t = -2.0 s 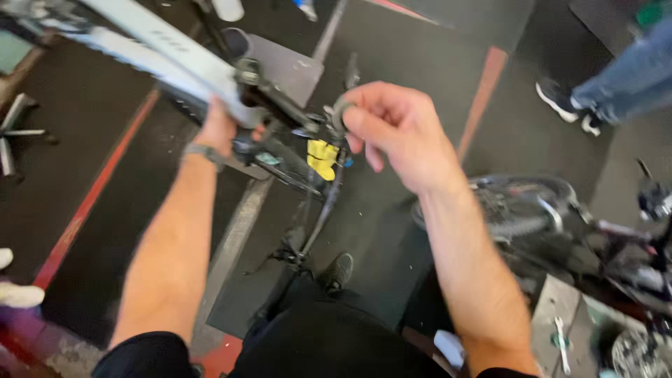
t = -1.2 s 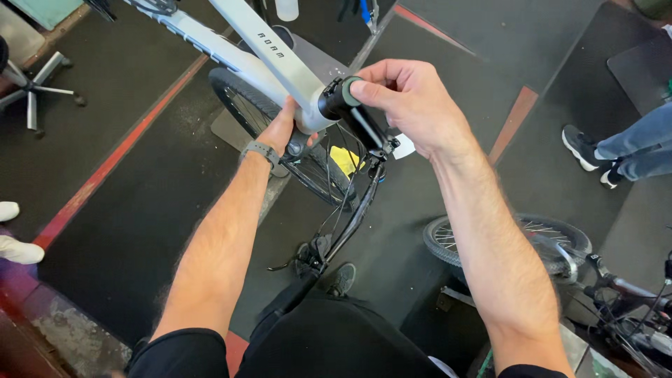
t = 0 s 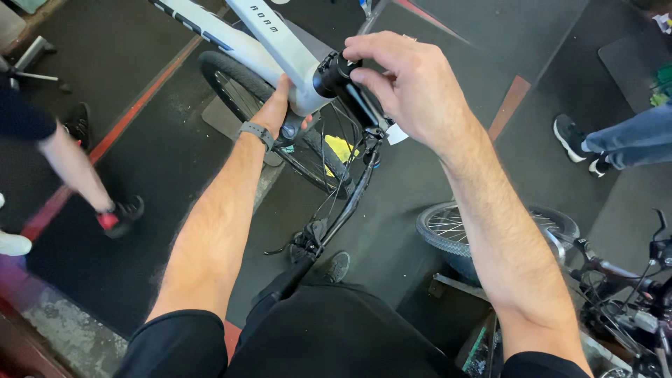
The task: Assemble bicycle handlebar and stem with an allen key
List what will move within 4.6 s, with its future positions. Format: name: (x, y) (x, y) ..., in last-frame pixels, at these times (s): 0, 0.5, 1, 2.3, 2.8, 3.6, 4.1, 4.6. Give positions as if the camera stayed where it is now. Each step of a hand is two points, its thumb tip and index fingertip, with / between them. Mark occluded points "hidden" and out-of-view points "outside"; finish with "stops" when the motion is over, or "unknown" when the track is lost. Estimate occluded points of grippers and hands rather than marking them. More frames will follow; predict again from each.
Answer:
round black headset top cap: (349, 63) hidden hidden hidden hidden hidden (328, 62) (328, 62)
blue T-handle allen key: hidden hidden hidden outside outside outside (638, 55) outside
left hand: (290, 70)/(316, 102) (288, 70)/(314, 99) (287, 72)/(315, 96) (435, 84)/(429, 112) unknown
right hand: (356, 72)/(348, 56) (347, 60)/(362, 54) (335, 53)/(376, 73) outside outside outside (543, 76)/(543, 61) (371, 11)/(367, 7)

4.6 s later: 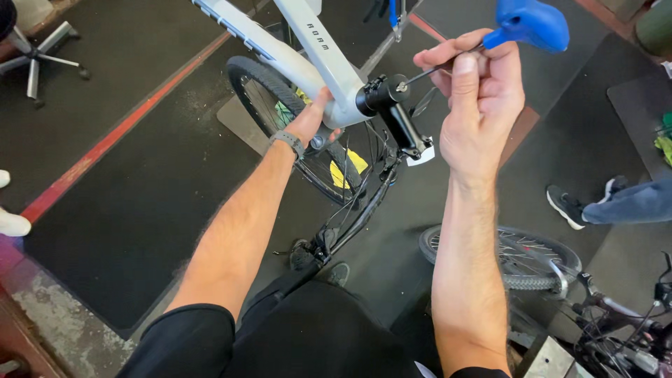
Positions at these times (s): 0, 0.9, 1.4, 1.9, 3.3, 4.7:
blue T-handle allen key: (499, 38) (497, 60) (486, 62) (473, 81) (468, 68) (487, 65)
right hand: (466, 55)/(460, 50) (441, 58)/(440, 54) (438, 62)/(430, 57) (432, 67)/(427, 45) (495, 63)/(512, 1) (489, 61)/(541, 54)

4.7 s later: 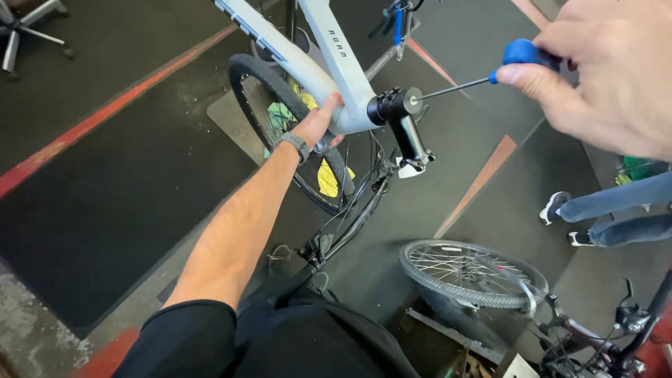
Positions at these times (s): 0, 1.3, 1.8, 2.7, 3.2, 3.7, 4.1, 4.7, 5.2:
blue T-handle allen key: (506, 71) (606, 177) (489, 196) (436, 163) (435, 161) (435, 161) (437, 161) (466, 186) (469, 180)
black bicycle stem: (405, 132) (405, 132) (405, 132) (392, 127) (386, 127) (380, 127) (376, 128) (355, 124) (355, 124)
left hand: (339, 91)/(346, 128) (340, 102)/(333, 104) (351, 134)/(337, 109) (347, 124)/(327, 118) (345, 129)/(325, 120) (342, 130)/(324, 122) (346, 129)/(326, 119) (328, 157)/(304, 126) (350, 132)/(329, 118)
right hand: (503, 71)/(548, 71) (619, 159)/(613, 167) (472, 187)/(471, 187) (409, 164)/(422, 123) (410, 161)/(424, 121) (410, 161)/(422, 122) (412, 161)/(423, 121) (457, 179)/(446, 183) (449, 178)/(442, 154)

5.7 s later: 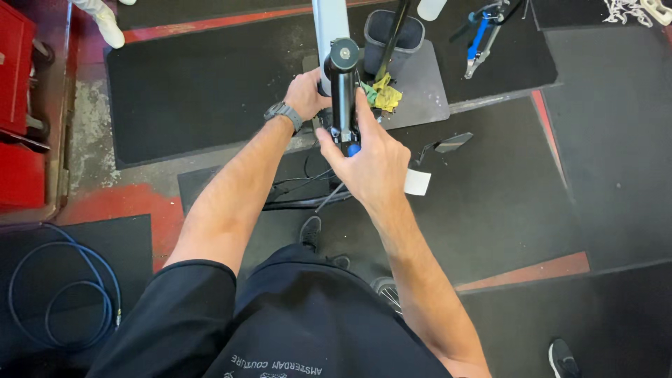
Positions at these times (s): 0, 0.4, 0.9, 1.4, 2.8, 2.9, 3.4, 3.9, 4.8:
blue T-handle allen key: (352, 151) (350, 147) (359, 161) (421, 324) (365, 272) (355, 274) outside outside outside
black bicycle stem: (343, 99) (344, 99) (359, 94) stops
left hand: (339, 95)/(333, 83) (342, 97)/(333, 83) (344, 100)/(339, 70) (282, 134)/(271, 107) (324, 237)/(326, 236) (315, 249)/(316, 249) (302, 323)/(306, 321) outside outside
right hand: (322, 131)/(361, 91) (330, 129)/(361, 88) (322, 151)/(374, 97) (406, 287)/(408, 309) (358, 261)/(357, 279) (350, 259)/(347, 284) outside outside outside

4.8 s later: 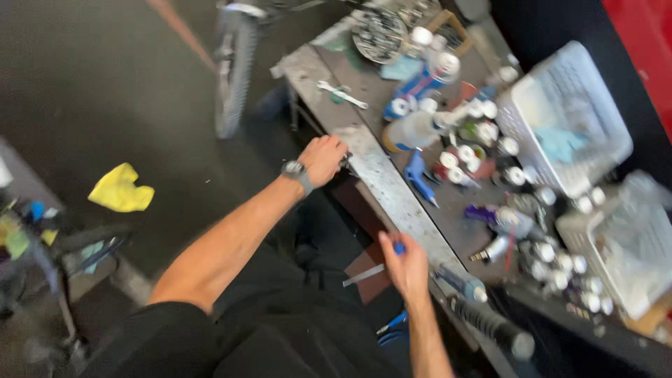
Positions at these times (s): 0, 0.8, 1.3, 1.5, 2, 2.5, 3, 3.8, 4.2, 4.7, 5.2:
blue T-handle allen key: (397, 250) (96, 222) (73, 135) (64, 114) outside outside outside outside outside outside outside
black stem faceplate with bolts: (344, 161) (84, 236) (69, 152) (67, 135) outside outside outside outside outside outside outside
black handlebar with blue bell and mirror: (55, 281) (55, 281) (64, 267) (81, 255) outside outside outside outside outside outside outside
left hand: (341, 163)/(340, 155) (104, 256)/(52, 233) (78, 242)/(39, 261) (87, 238)/(60, 249) outside outside outside outside outside outside outside
right hand: (381, 236)/(387, 244) (89, 236)/(88, 226) (65, 153)/(72, 142) (58, 134)/(67, 124) outside outside outside outside outside outside outside

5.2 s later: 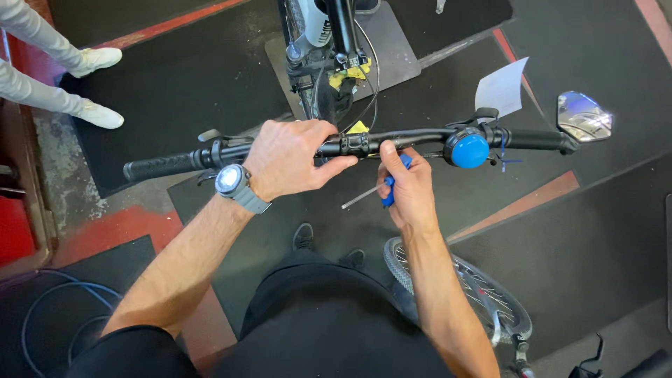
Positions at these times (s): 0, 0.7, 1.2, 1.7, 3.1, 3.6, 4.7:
blue T-handle allen key: (391, 181) (393, 187) (393, 189) (400, 188) (398, 201) (397, 189) (393, 181)
black stem faceplate with bolts: (354, 145) (355, 152) (356, 155) (357, 164) (363, 173) (361, 162) (358, 156)
black handlebar with blue bell and mirror: (354, 144) (355, 151) (356, 154) (358, 161) (363, 170) (361, 162) (358, 156)
left hand: (353, 160)/(335, 139) (353, 171)/(328, 147) (355, 169)/(350, 143) (354, 173)/(354, 159) (359, 168)/(337, 171) (361, 181)/(341, 162) (360, 175)/(343, 153)
right hand: (386, 145)/(382, 153) (385, 149)/(385, 160) (384, 154)/(383, 160) (397, 143)/(395, 163) (385, 163)/(386, 154) (369, 168)/(387, 152) (365, 161)/(385, 146)

